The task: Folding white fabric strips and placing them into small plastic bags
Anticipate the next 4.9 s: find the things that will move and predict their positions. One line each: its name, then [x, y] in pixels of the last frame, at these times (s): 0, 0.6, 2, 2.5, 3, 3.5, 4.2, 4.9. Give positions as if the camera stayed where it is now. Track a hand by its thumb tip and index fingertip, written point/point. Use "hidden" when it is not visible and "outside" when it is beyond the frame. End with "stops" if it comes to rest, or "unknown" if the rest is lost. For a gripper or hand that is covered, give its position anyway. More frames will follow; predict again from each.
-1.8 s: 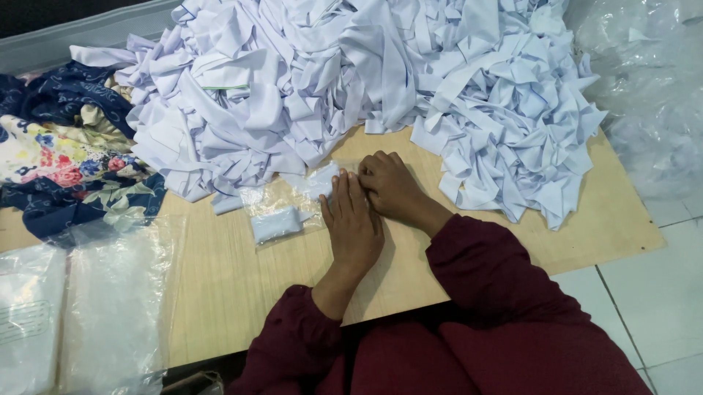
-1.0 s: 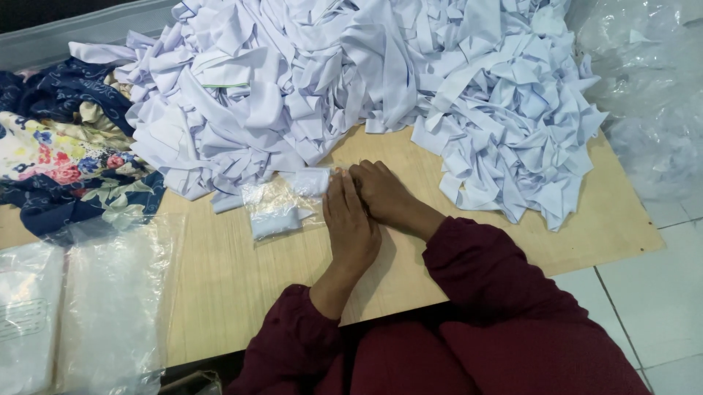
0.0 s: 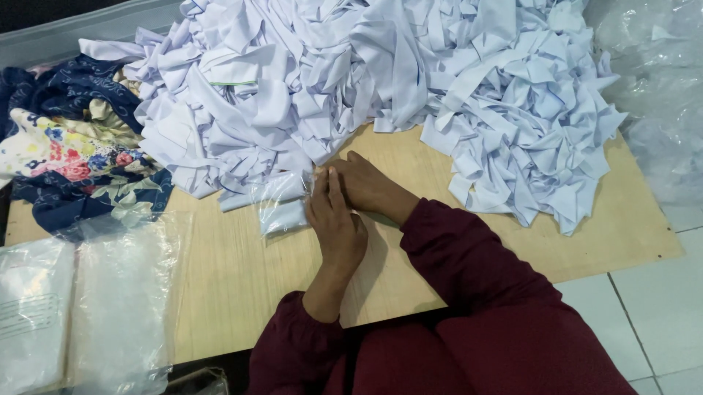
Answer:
small clear plastic bag with folded fabric: [297, 202] [289, 204] [277, 204] [269, 209] [269, 209] [263, 214] [224, 232] [224, 232]
small folded white fabric bundle: [286, 188] [274, 189] [242, 206] [227, 212] [230, 214] [221, 223] [203, 224] [203, 224]
wide white fabric strip: hidden hidden hidden hidden hidden hidden [176, 92] [215, 91]
left hand: [346, 217]/[329, 170] [318, 209]/[298, 170] [295, 221]/[274, 187] [287, 221]/[261, 188] [300, 201]/[271, 184] [292, 201]/[252, 182] [143, 59]/[140, 62] [169, 54]/[185, 55]
right hand: [324, 193]/[337, 194] [325, 189]/[328, 193] [325, 190]/[312, 153] [327, 190]/[301, 173] [326, 187]/[309, 160] [326, 174]/[313, 160] [146, 8]/outside [202, 63]/[199, 48]

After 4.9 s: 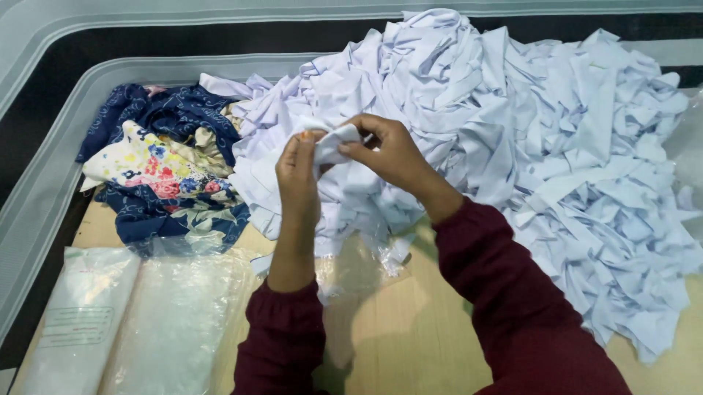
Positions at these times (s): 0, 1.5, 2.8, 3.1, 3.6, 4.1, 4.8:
wide white fabric strip: [343, 176] [427, 278] [445, 266] [442, 268] [450, 271] [459, 276] [465, 285]
left hand: [315, 136]/[326, 138] [399, 257]/[395, 276] [402, 272]/[387, 265] [391, 269]/[379, 268] [397, 274]/[384, 263] [407, 283]/[393, 262] [416, 269]/[405, 258]
right hand: [340, 148]/[340, 134] [445, 289]/[444, 284] [536, 250]/[536, 235] [529, 255]/[528, 241] [538, 261]/[537, 253] [551, 265]/[550, 243] [537, 259]/[536, 231]

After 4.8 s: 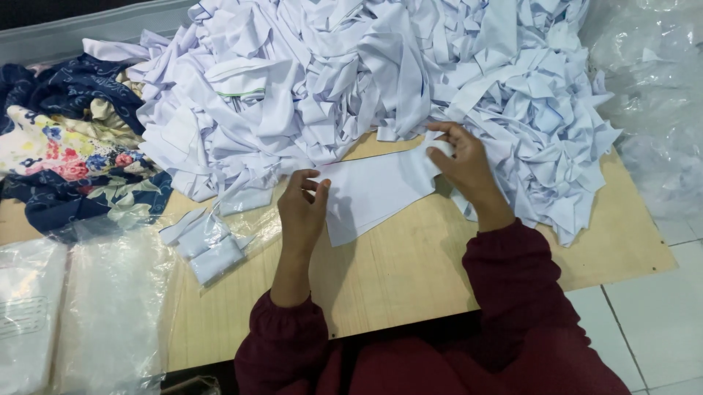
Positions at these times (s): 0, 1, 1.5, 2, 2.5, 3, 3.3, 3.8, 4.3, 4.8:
wide white fabric strip: [373, 189] [364, 190] [362, 183] [362, 178] [360, 183] [363, 185] [364, 183] [366, 191] stops
left hand: [326, 183]/[317, 176] [347, 240]/[345, 228] [334, 202]/[336, 201] [331, 194]/[328, 192] [332, 195]/[317, 168] [333, 197]/[319, 155] [333, 197]/[332, 162] [332, 198]/[344, 155] [325, 205]/[331, 191] [318, 200]/[327, 187]
right hand: [432, 151]/[428, 125] [416, 201]/[414, 191] [412, 181]/[412, 181] [394, 168]/[397, 163] [388, 166]/[384, 158] [401, 172]/[388, 169] [402, 170]/[387, 155] [398, 178]/[387, 179] [400, 178]/[391, 173] [404, 189]/[401, 181]

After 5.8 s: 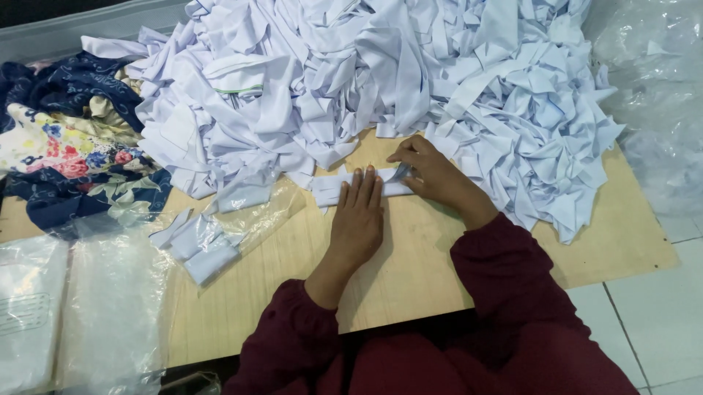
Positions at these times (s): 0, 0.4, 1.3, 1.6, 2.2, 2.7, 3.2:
left hand: [378, 209]/[378, 181] [379, 207]/[377, 184] [362, 201]/[364, 191] [364, 203]/[367, 193] [362, 200]/[364, 197] [362, 199]/[363, 196] [359, 194]/[362, 195]
right hand: [403, 181]/[391, 167] [410, 181]/[403, 180] [401, 184]/[411, 184] [403, 188]/[408, 179] [402, 198]/[410, 184] [379, 198]/[391, 181] [381, 194]/[388, 179]

